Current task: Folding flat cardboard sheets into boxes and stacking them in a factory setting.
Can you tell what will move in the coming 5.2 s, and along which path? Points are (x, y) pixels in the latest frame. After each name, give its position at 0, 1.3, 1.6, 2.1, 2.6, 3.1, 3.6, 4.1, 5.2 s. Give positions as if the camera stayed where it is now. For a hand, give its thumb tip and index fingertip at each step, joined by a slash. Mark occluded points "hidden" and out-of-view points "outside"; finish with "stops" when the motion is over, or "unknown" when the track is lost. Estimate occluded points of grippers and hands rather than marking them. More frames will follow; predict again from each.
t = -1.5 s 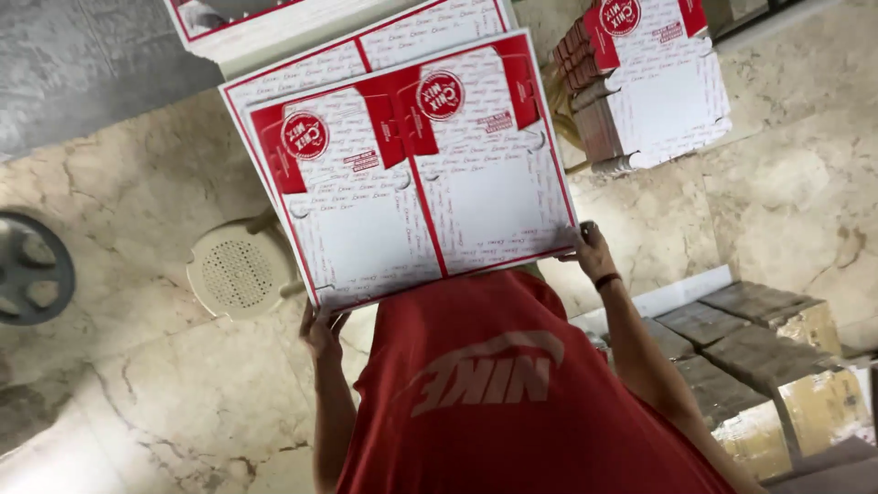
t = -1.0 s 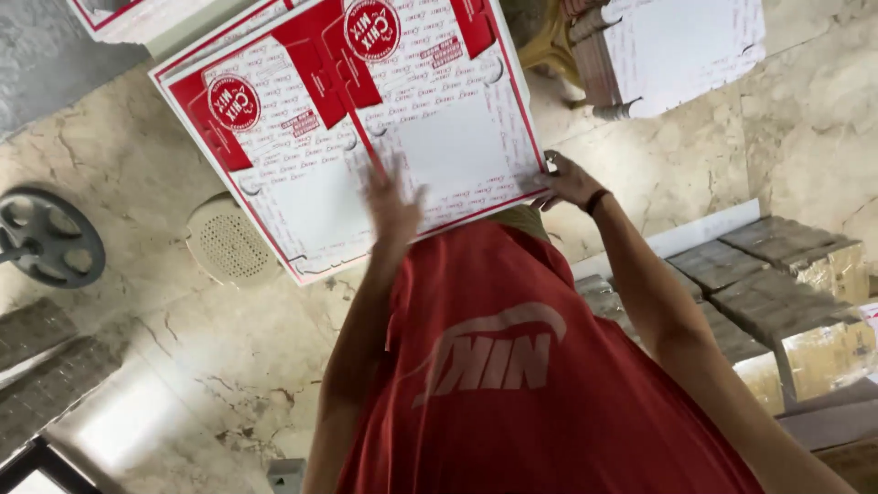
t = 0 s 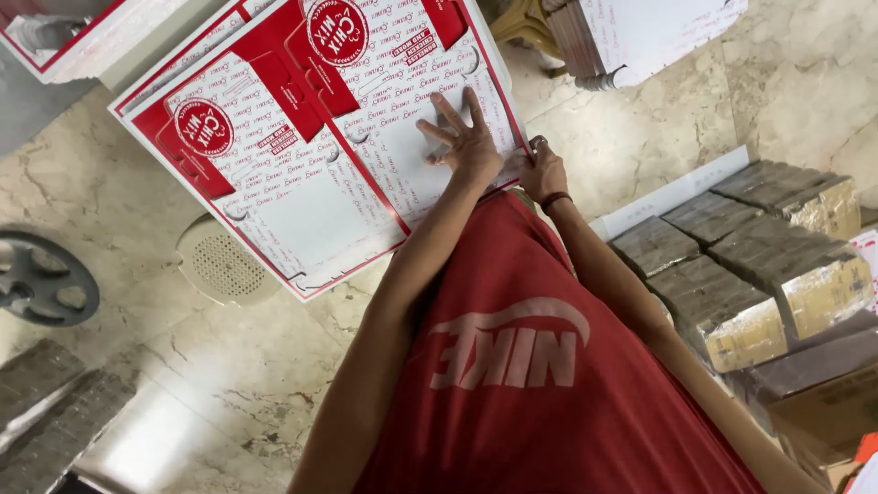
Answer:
red and white die-cut cardboard sheet frame: (336, 134) (333, 138) (343, 135) (349, 142) (345, 129) (350, 139) (354, 139) (361, 131) (346, 124)
left hand: (485, 158)/(463, 89) (465, 167)/(468, 101) (413, 195)/(448, 157) (401, 204)/(442, 168) (404, 201)/(442, 161) (403, 196)/(444, 163) (396, 182)/(445, 166) (415, 186)/(452, 151) (475, 221)/(474, 171)
right hand: (526, 159)/(528, 148) (518, 163)/(535, 168) (488, 196)/(475, 197) (423, 223)/(425, 237) (403, 229)/(401, 244) (405, 229)/(402, 251) (406, 222)/(400, 222) (411, 217)/(403, 220) (545, 153)/(543, 149)

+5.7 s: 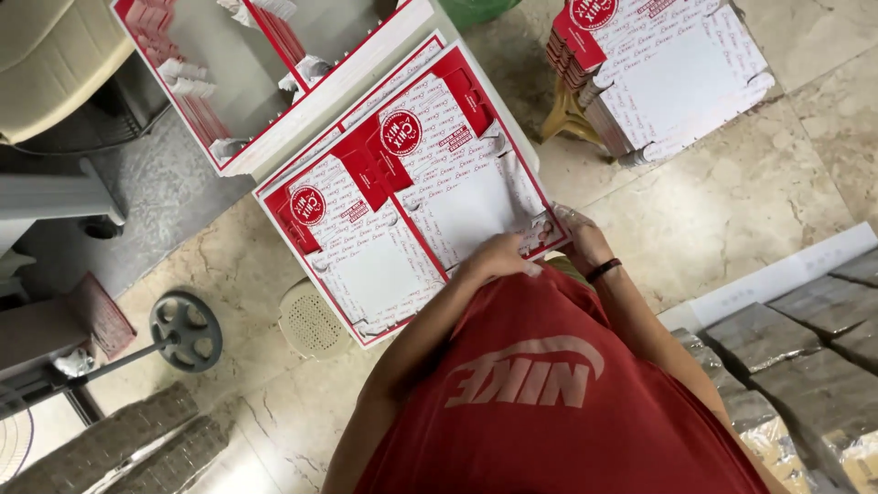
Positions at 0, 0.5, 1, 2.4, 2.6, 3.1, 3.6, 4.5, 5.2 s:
red and white die-cut cardboard sheet frame: (402, 203) (398, 201) (365, 219) (390, 198) stops
red and white Chix Mix box blank: hidden (472, 175) (456, 175) (758, 173) (717, 155) (710, 118) (658, 34) (647, 36) (647, 40)
left hand: (542, 269)/(532, 232) (516, 169)/(508, 174) (401, 205)/(411, 204) (502, 212)/(515, 208) (529, 183)/(551, 179) (602, 116)/(587, 102) (600, 85)/(591, 62) (625, 68)/(598, 59) (519, 192)/(494, 169)
right hand: (558, 211)/(550, 206) (539, 222)/(535, 219) (536, 227)/(536, 225) (821, 214)/outside (815, 192)/(839, 169) (817, 117)/(818, 124) (754, 80)/(772, 90) (725, 70)/(751, 54) (652, 140)/(641, 145)

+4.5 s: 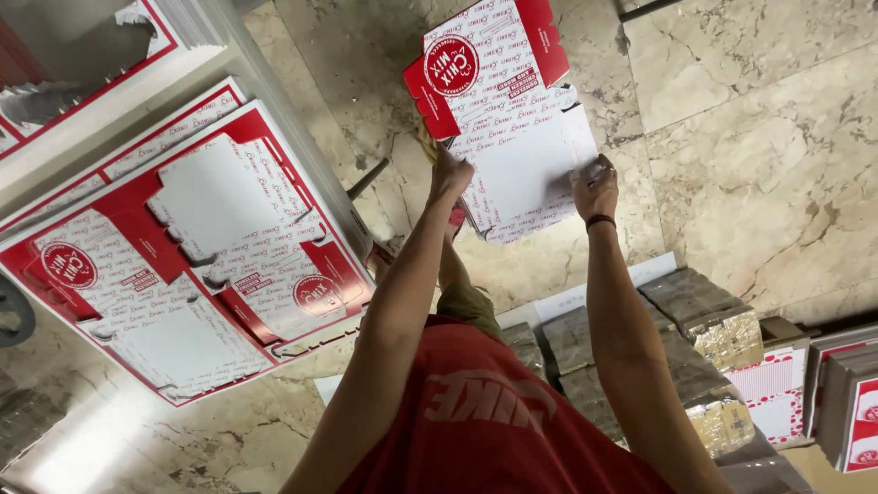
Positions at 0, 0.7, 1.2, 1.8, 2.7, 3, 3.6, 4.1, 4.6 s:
red and white die-cut cardboard sheet frame: (192, 261) (192, 261) (211, 277) (214, 274) (201, 272) (224, 255) (187, 273) (157, 293) (194, 272)
red and white Chix Mix box blank: (505, 121) (474, 158) stops
left hand: (473, 166)/(451, 137) (338, 310)/(307, 291) (175, 394)/(157, 382) (158, 407)/(154, 387) (124, 392)/(109, 381) (29, 306)/outside (36, 251)/outside outside (42, 243)/(17, 233)
right hand: (571, 172)/(599, 156) (487, 249)/(481, 244) (386, 298)/(402, 293) (388, 284)/(411, 274) (384, 288)/(394, 275) (382, 302)/(391, 283) (376, 301)/(387, 287) (379, 301)/(390, 288) (360, 297)/(381, 285)

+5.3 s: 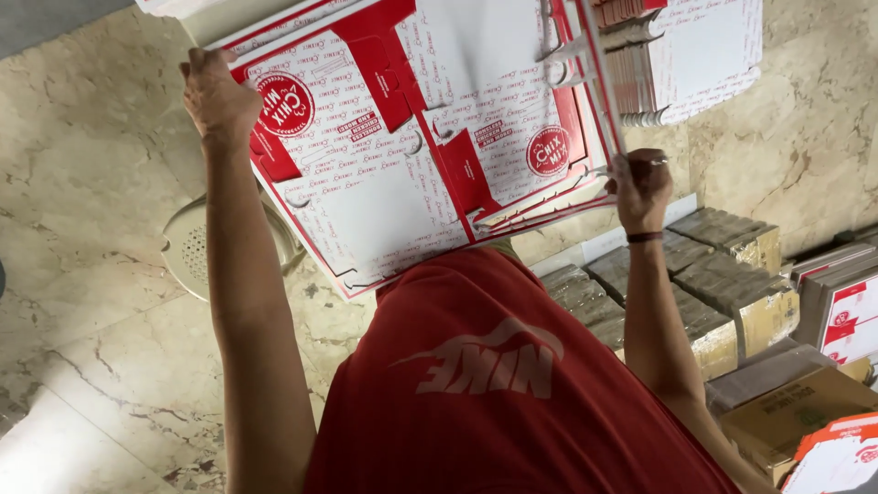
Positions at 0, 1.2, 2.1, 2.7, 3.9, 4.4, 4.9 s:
red and white die-cut cardboard sheet frame: (425, 123) (425, 128) (427, 159) (433, 169) (435, 169) (435, 163) (421, 140)
left hand: (250, 84)/(235, 59) (240, 88)/(217, 59) (433, 215)/(396, 160) (425, 227)/(407, 174) (404, 228)/(417, 178) (400, 227)/(395, 190) (332, 259)/(303, 244)
right hand: (618, 155)/(624, 159) (592, 155)/(603, 147) (454, 236)/(467, 246) (460, 237)/(458, 239) (449, 243)/(444, 256) (459, 261)/(458, 263) (584, 180)/(608, 169)

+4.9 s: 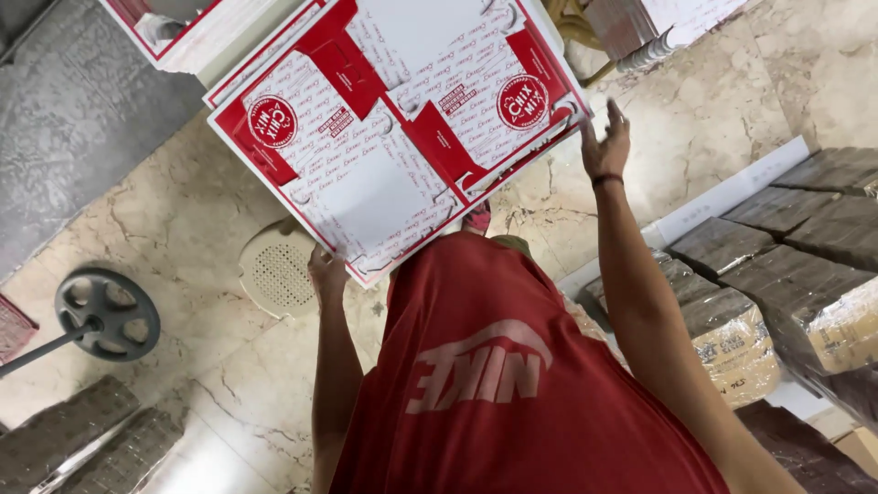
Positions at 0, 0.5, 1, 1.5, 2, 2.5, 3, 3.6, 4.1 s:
red and white die-cut cardboard sheet frame: (398, 121) (398, 119) (397, 117) (396, 112) (394, 110) (389, 106) (391, 107) (382, 103) (402, 112)
left hand: (343, 247)/(319, 239) (343, 246)/(326, 242) (342, 244)/(327, 240) (341, 247)/(326, 244) (347, 266)/(341, 259) (344, 271)/(322, 261) (346, 270)/(340, 271) (321, 261)/(312, 260) (331, 251)/(326, 252)
right hand: (582, 123)/(607, 105) (574, 109)/(591, 96) (587, 92)/(599, 86) (569, 108)/(596, 84) (561, 108)/(573, 75) (539, 27)/outside (528, 24)/outside (545, 4)/outside (556, 14)/outside

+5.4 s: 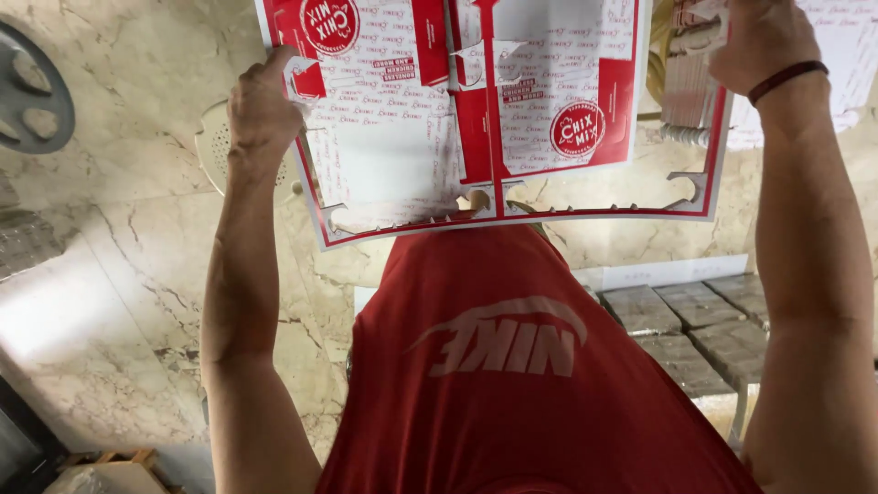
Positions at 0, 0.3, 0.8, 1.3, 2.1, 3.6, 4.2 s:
red and white die-cut cardboard sheet frame: (491, 75) outside outside outside outside outside outside
red and white Chix Mix box blank: (384, 99) (384, 99) (384, 99) (384, 99) (384, 99) (377, 88) (403, 116)
left hand: (294, 110)/(297, 62) outside outside outside outside outside (279, 31)/outside
right hand: (742, 55)/(726, 3) outside unknown

